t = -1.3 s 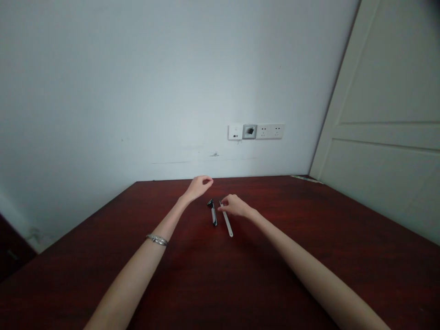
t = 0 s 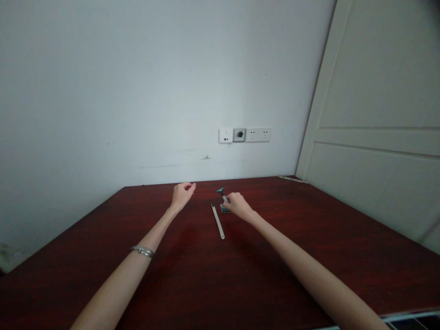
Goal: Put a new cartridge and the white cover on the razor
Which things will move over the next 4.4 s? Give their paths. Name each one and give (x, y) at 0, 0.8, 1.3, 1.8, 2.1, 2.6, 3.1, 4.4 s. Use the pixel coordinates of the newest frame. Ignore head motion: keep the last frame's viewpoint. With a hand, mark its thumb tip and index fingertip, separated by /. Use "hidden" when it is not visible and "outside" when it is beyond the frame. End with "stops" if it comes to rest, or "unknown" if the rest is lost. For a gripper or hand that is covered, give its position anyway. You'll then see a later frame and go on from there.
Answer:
black and silver razor handle: (225, 199) (275, 201) stops
white brush with dark bristles: (218, 222) (218, 222) (218, 222) (218, 220) (221, 216) (283, 196) (288, 206) (287, 208)
clear case of razor cartridges: (225, 208) (225, 208) (225, 208) (225, 208) (225, 208) (226, 207) (226, 206) (254, 212)
dark razor cartridge with green strip: (220, 190) (268, 194) stops
left hand: (195, 184)/(194, 191) (213, 204)/(211, 209) (203, 192)/(203, 194) (201, 191)/(201, 194) (205, 193)/(205, 196) (226, 213)/(226, 199) (226, 212)/(227, 200) (256, 221)/(256, 199)
right hand: (226, 203)/(227, 206) (276, 205)/(275, 205) (229, 217)/(235, 219) (215, 221)/(219, 220) (220, 217)/(222, 218) (282, 197)/(286, 203) (287, 207)/(293, 211) (258, 223)/(253, 212)

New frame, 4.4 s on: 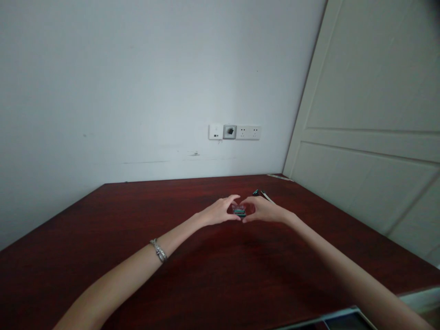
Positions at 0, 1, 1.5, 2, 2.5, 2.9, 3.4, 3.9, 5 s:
clear case of razor cartridges: (239, 211) (279, 199) (277, 200) stops
left hand: (242, 221)/(242, 197) (205, 199)/(205, 195) (189, 199)/(188, 197) (175, 205)/(173, 199) (171, 206)/(171, 201) stops
right hand: (243, 223)/(240, 211) (284, 204)/(277, 196) (281, 206)/(275, 195) (240, 188)/(238, 182) (224, 207)/(224, 200) (227, 205)/(227, 202) (228, 205)/(227, 201) (230, 205)/(227, 201) (263, 203)/(265, 203)

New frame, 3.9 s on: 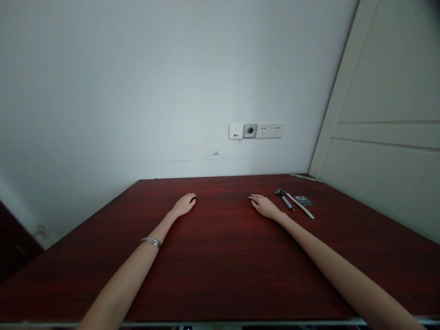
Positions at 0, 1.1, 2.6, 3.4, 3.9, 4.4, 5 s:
black and silver razor handle: (286, 201) (285, 199) (234, 191) (206, 200) (207, 205) stops
white brush with dark bristles: (300, 205) (300, 205) (300, 205) (298, 204) (297, 203) (297, 203) (265, 202)
dark razor cartridge with green strip: (278, 192) (278, 192) (229, 177) (205, 187) (207, 195) stops
left hand: (195, 199)/(196, 196) (195, 199)/(196, 196) (235, 188)/(234, 194) (207, 196)/(205, 201) (208, 202)/(205, 207) stops
right hand: (252, 202)/(248, 198) (286, 202)/(289, 202) (234, 195)/(235, 196) (280, 197)/(279, 196) (296, 203)/(296, 202) (298, 205)/(295, 202) (265, 204)/(265, 208)

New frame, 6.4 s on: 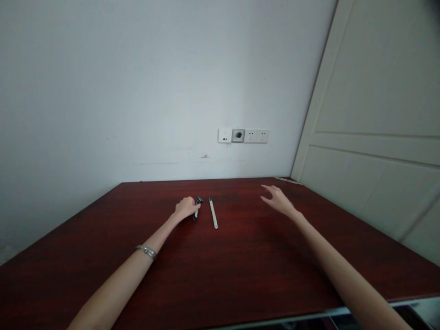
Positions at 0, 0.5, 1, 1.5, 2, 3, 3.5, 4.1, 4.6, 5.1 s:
clear case of razor cartridges: hidden (287, 202) (284, 200) (282, 198) (229, 203) (225, 207) stops
left hand: (200, 205)/(194, 211) (197, 201)/(193, 208) (195, 201)/(191, 207) (195, 201)/(192, 207) (201, 206)/(194, 211) (198, 208)/(195, 210) (188, 202)/(185, 207) (183, 205)/(182, 209) (184, 205)/(182, 209) (200, 206)/(193, 209)
right hand: (261, 197)/(261, 186) (286, 205)/(288, 193) unknown

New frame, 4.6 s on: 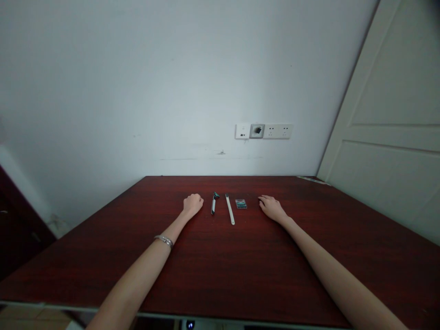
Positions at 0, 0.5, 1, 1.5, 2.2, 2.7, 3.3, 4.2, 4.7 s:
black and silver razor handle: (214, 205) (214, 205) (214, 201) (227, 192) (239, 196) (241, 200) (237, 206) (238, 210) (238, 210)
dark razor cartridge with green strip: (217, 195) (216, 195) (216, 194) (229, 181) (242, 183) (242, 182) (234, 190) (232, 192) (230, 192)
left hand: (201, 199)/(200, 202) (217, 201)/(210, 204) (215, 204)/(211, 204) (228, 196)/(223, 200) (239, 201)/(236, 207) (227, 190)/(224, 201) (225, 177)/(237, 183) (226, 181)/(241, 184) (225, 181)/(241, 184)
right hand: (260, 202)/(258, 198) (261, 202)/(258, 198) (261, 202)/(258, 198) (247, 192)/(243, 192) (242, 194)/(237, 194) (241, 192)/(242, 195) (236, 192)/(234, 202) (234, 195)/(234, 205) (234, 196)/(234, 206)

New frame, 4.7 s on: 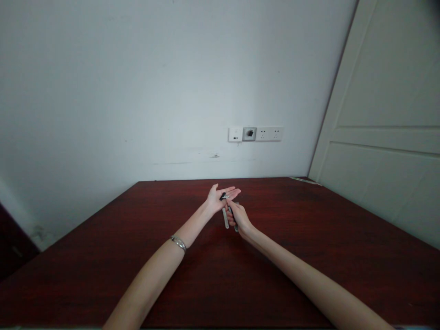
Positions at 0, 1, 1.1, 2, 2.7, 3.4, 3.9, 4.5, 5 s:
black and silver razor handle: (232, 214) (236, 210) (236, 210) (228, 189) (216, 188) (214, 191) (212, 192) (213, 193) (215, 195)
white brush with dark bristles: (225, 216) (225, 216) (225, 216) (225, 216) (225, 216) (223, 211) (230, 196) (228, 182) (229, 184)
dark razor cartridge with green strip: (223, 196) (206, 208) (206, 208) (206, 208) (206, 208) (206, 208) hidden hidden hidden
left hand: (218, 185)/(234, 188) (198, 189)/(208, 193) (198, 189)/(208, 193) (227, 195)/(227, 189) (220, 190)/(220, 188) (218, 192)/(218, 190) (216, 193)/(216, 190) (217, 197)/(216, 195) (216, 199)/(218, 197)
right hand: (227, 199)/(227, 209) (233, 195)/(232, 205) (233, 195)/(231, 205) (225, 184)/(226, 184) (225, 200)/(226, 197) (223, 213)/(223, 206) (232, 200)/(231, 193) (243, 190)/(234, 181) (245, 191)/(233, 182)

